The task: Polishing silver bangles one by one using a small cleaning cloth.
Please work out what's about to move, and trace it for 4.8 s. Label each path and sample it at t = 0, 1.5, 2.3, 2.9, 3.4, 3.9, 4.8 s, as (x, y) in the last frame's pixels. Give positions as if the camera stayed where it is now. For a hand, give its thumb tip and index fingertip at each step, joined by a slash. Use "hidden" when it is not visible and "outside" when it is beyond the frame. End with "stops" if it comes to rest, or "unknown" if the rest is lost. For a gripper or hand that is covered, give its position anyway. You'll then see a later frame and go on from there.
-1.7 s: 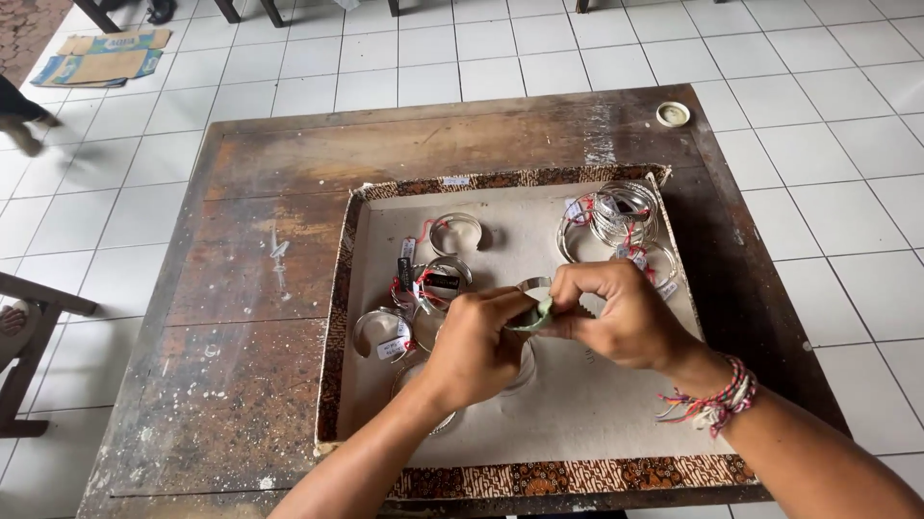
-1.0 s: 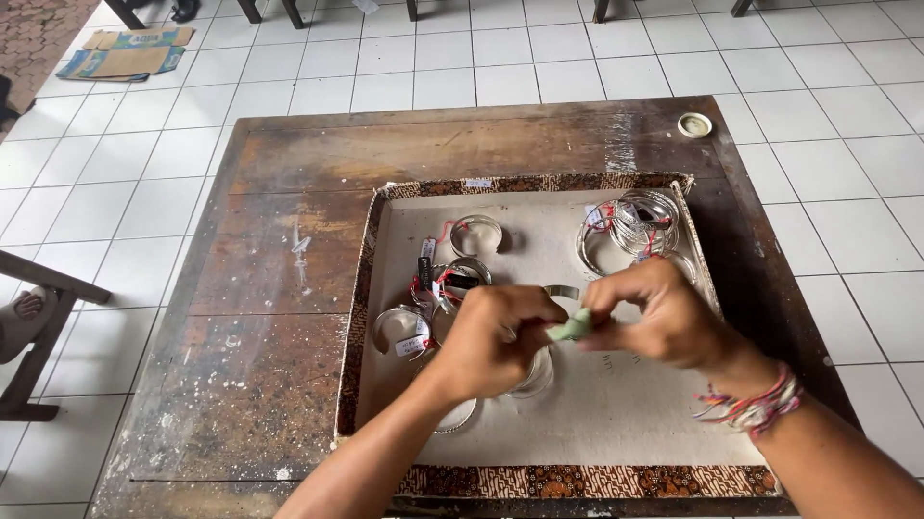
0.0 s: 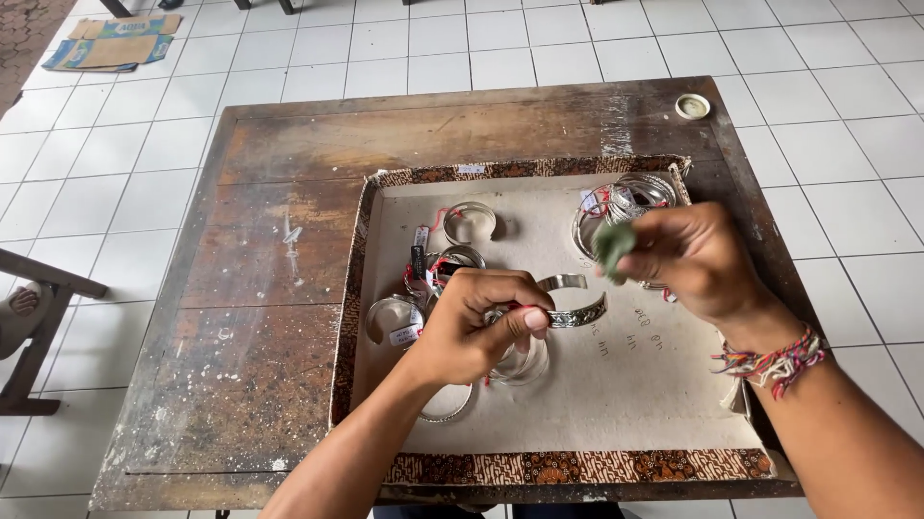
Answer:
patterned silver cuff bangle: (572, 303) (595, 307) (594, 306) (594, 296) (595, 299) (583, 307) (582, 294)
small green polishing cloth: (614, 248) (621, 260) (580, 271) (585, 261) (587, 260) (556, 292) (564, 300)
left hand: (554, 314)/(550, 330) (562, 328)/(580, 338) (595, 340)/(578, 324) (576, 309)/(569, 310) (568, 303)/(572, 304) (558, 313)/(542, 342) (547, 312)/(534, 339)
right hand: (612, 267)/(614, 266) (647, 261)/(642, 248) (584, 265)/(591, 262) (593, 259)/(592, 266) (603, 262)/(604, 261) (568, 299)/(578, 288) (554, 284)/(571, 286)

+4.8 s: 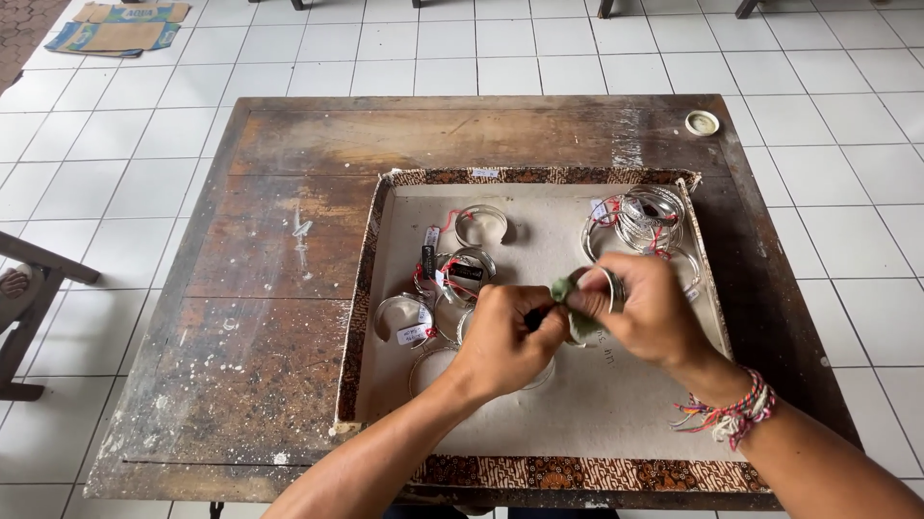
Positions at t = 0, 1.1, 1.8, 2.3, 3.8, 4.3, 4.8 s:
patterned silver cuff bangle: (593, 300) (617, 315) (601, 302) (597, 303) (590, 301) (601, 310) (601, 317)
small green polishing cloth: (573, 306) (583, 314) (604, 289) (592, 271) (572, 296) (584, 294) (597, 294)
left hand: (557, 316)/(543, 343) (574, 334)/(565, 362) (565, 329)/(545, 355) (564, 332)/(550, 352) (556, 315)/(544, 343) (567, 328)/(548, 354) (573, 336)/(546, 361)
right hand: (565, 290)/(581, 292) (578, 310)/(593, 336) (594, 276)/(628, 307) (588, 281)/(617, 315) (562, 300)/(584, 299) (581, 292)/(596, 288) (600, 289)/(613, 297)

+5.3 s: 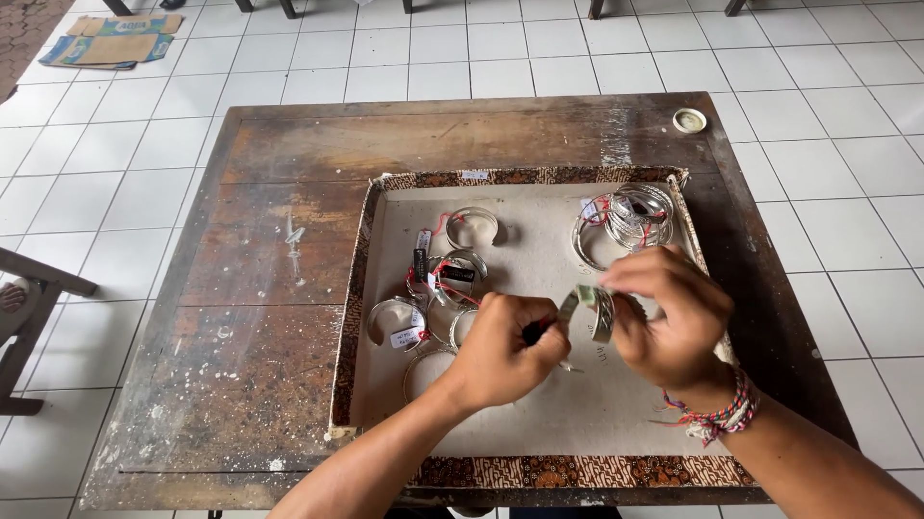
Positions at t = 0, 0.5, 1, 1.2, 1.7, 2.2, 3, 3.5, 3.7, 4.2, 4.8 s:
patterned silver cuff bangle: (589, 313) (597, 316) (597, 318) (596, 324) (600, 322) (554, 294) (559, 292) (554, 288) (554, 287) (554, 285) (552, 279)
small green polishing cloth: (589, 297) (585, 291) (586, 297) (572, 307) (573, 308) (610, 268) (588, 255) (630, 266) (606, 252) (602, 241) (585, 261)
left hand: (565, 331)/(540, 357) (564, 329)/(537, 355) (565, 329)/(540, 353) (559, 326)/(533, 351) (560, 327)/(541, 352) (521, 280)/(527, 281) (526, 284)/(523, 283) (519, 279)/(517, 280) stops
right hand: (604, 276)/(601, 290) (579, 287)/(596, 294) (579, 289)/(594, 310) (552, 313)/(572, 324) (555, 315)/(577, 331) (607, 272)/(614, 268) (615, 234)/(599, 237) (639, 224)/(619, 208) (629, 219)/(619, 204) (629, 223)/(620, 236) (623, 250)/(599, 252)

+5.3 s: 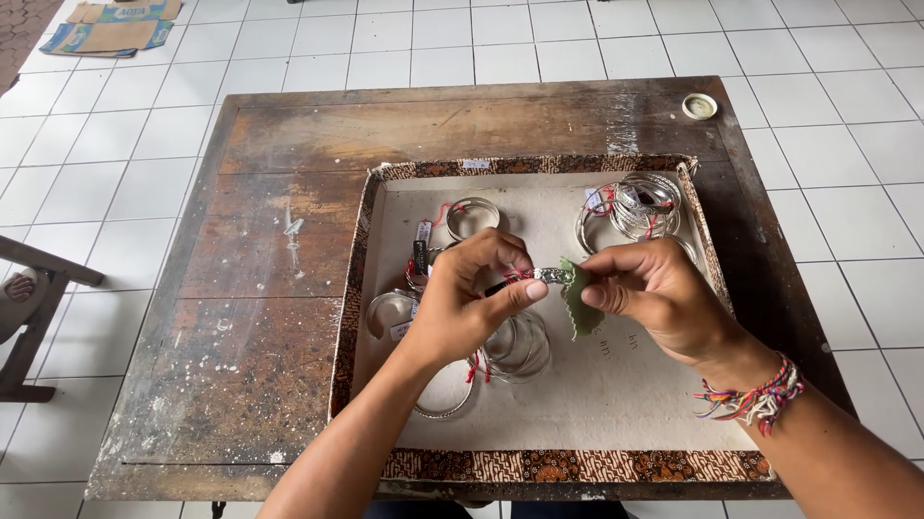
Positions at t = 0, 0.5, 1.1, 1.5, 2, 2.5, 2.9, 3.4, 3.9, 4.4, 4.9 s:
patterned silver cuff bangle: (550, 277) (572, 322) (581, 320) (581, 314) (566, 299) (563, 298) (583, 331) (564, 285) (574, 304) (587, 308) (593, 326)
small green polishing cloth: (580, 298) (599, 330) (614, 319) (611, 313) (584, 318) (578, 324) (615, 329) (584, 289) (571, 280) (578, 270) (581, 303)
left hand: (546, 287)/(533, 273) (554, 323)/(561, 339) (556, 322)/(560, 341) (557, 318)/(557, 341) (556, 314)/(544, 336) (559, 319)/(547, 337) (552, 334)/(559, 356) (568, 320)/(570, 326) (584, 329)/(575, 347) (592, 334)/(586, 352) (601, 345)/(590, 378)
right hand: (580, 297)/(566, 290) (599, 327)/(591, 329) (619, 321)/(613, 319) (608, 314)/(604, 317) (573, 312)/(582, 323) (565, 318)/(575, 329) (619, 331)/(611, 326) (585, 270)/(572, 258) (587, 274)/(566, 272) (590, 264)/(573, 262) (579, 310)/(583, 281)

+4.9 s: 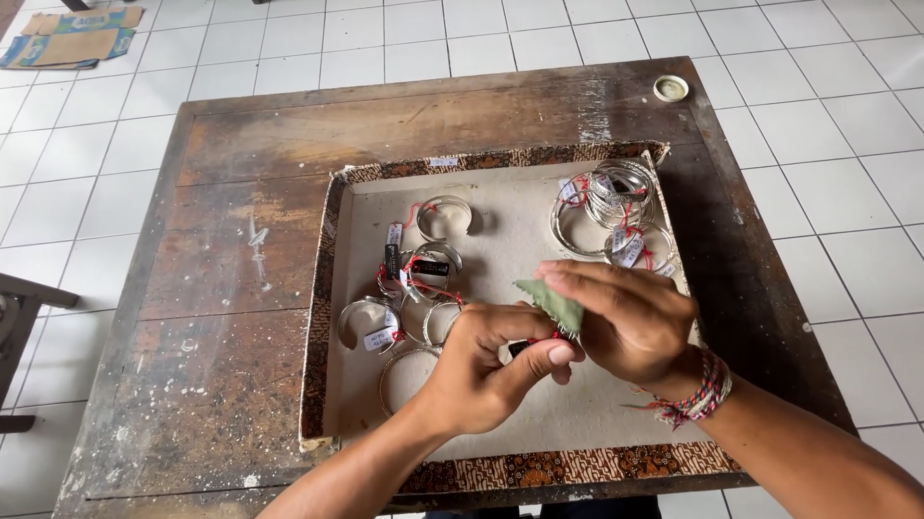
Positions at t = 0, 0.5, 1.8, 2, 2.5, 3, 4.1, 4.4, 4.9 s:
patterned silver cuff bangle: (566, 326) (580, 310) (584, 306) (579, 297) (557, 301) (574, 291) (567, 277) (543, 290) (568, 302)
small green polishing cloth: (553, 303) (548, 293) (551, 288) (558, 272) (547, 283) (540, 268) (543, 259) (547, 274) (549, 274)
left hand: (574, 347)/(566, 380) (571, 350)/(575, 358) (582, 350)/(583, 352) (566, 334)/(563, 353) (564, 318)/(561, 352) (558, 331)/(558, 335) (554, 308)/(554, 338) (538, 296)/(544, 324) (570, 327)/(564, 347)
right hand: (552, 310)/(554, 279) (535, 286)/(532, 280) (556, 281)/(538, 268) (591, 260)/(559, 243) (555, 271)/(531, 257) (545, 267)/(542, 268) (555, 252)/(545, 249) (579, 261)/(545, 251) (564, 258)/(543, 245)

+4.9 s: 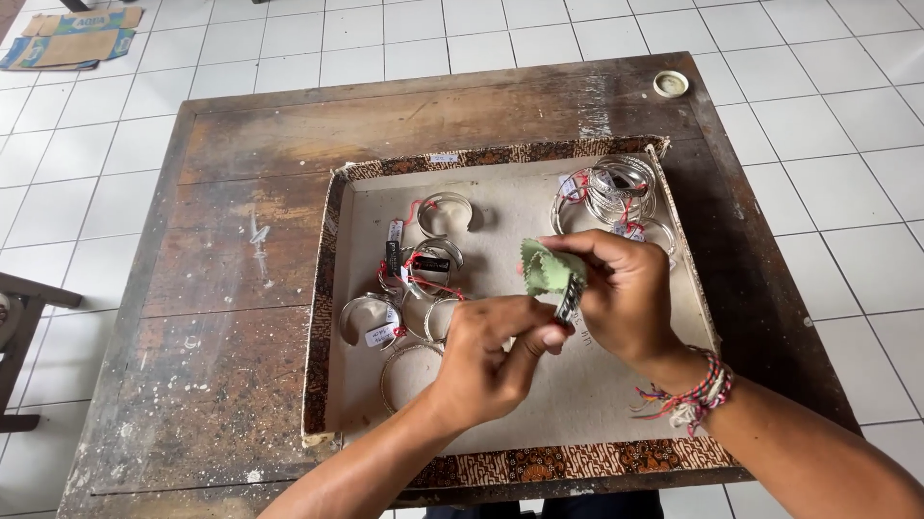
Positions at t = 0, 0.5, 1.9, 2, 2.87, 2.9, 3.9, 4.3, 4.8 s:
patterned silver cuff bangle: (569, 297) (567, 297) (553, 335) (556, 333) (548, 328) (547, 333) (553, 350) (551, 345) (545, 333)
small green polishing cloth: (550, 270) (553, 264) (595, 333) (596, 330) (565, 345) (566, 353) (585, 358) (580, 352) (569, 345)
left hand: (572, 322)/(565, 342) (557, 322)/(556, 343) (524, 335)/(519, 357) (521, 329)/(516, 351) (552, 336)/(540, 351) (553, 343)/(539, 359) (517, 344)/(520, 365) (516, 339)/(520, 355) (535, 336)/(525, 347)
right hand: (565, 254)/(544, 241) (584, 262)/(553, 245) (578, 342)/(592, 352) (601, 322)/(587, 355) (549, 336)/(572, 359) (552, 342)/(569, 367) (601, 347)/(593, 362) (591, 348)/(590, 359) (563, 342)/(575, 350)

